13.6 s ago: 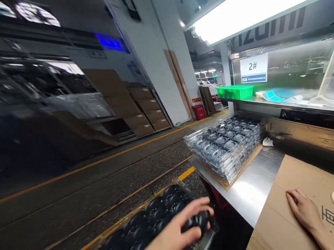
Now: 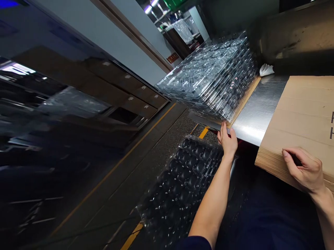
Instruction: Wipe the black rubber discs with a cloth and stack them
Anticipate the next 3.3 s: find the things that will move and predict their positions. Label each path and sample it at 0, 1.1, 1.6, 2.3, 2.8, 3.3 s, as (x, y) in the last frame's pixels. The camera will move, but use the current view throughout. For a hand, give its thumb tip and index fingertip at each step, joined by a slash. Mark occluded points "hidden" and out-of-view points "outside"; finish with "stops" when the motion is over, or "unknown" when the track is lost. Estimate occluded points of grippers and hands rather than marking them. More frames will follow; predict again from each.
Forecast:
left hand: (232, 130)/(226, 122) (230, 129)/(221, 117) (224, 126)/(213, 114) (222, 125)/(215, 113) (216, 121)/(200, 109) (213, 118)/(203, 104)

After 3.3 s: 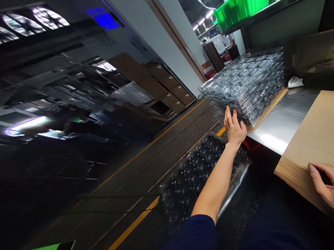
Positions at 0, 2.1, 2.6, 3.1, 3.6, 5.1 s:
left hand: (241, 122)/(236, 109) outside unknown

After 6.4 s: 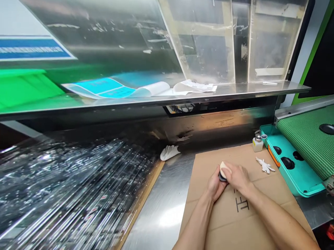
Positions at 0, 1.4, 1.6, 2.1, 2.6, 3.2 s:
black rubber disc: (223, 176) (224, 169) (222, 169) (221, 167) (215, 167) (217, 170)
white half-round wiping pad: (224, 169) (231, 159) (240, 160) (239, 166) stops
left hand: (222, 165)/(230, 166) (219, 164)/(227, 162) (215, 163)/(224, 160) (215, 165)/(222, 159) (207, 163)/(220, 158) (207, 162)/(222, 160)
right hand: (227, 166)/(227, 159) (232, 161)/(232, 156) (241, 157)/(240, 154) (239, 164)/(238, 161) stops

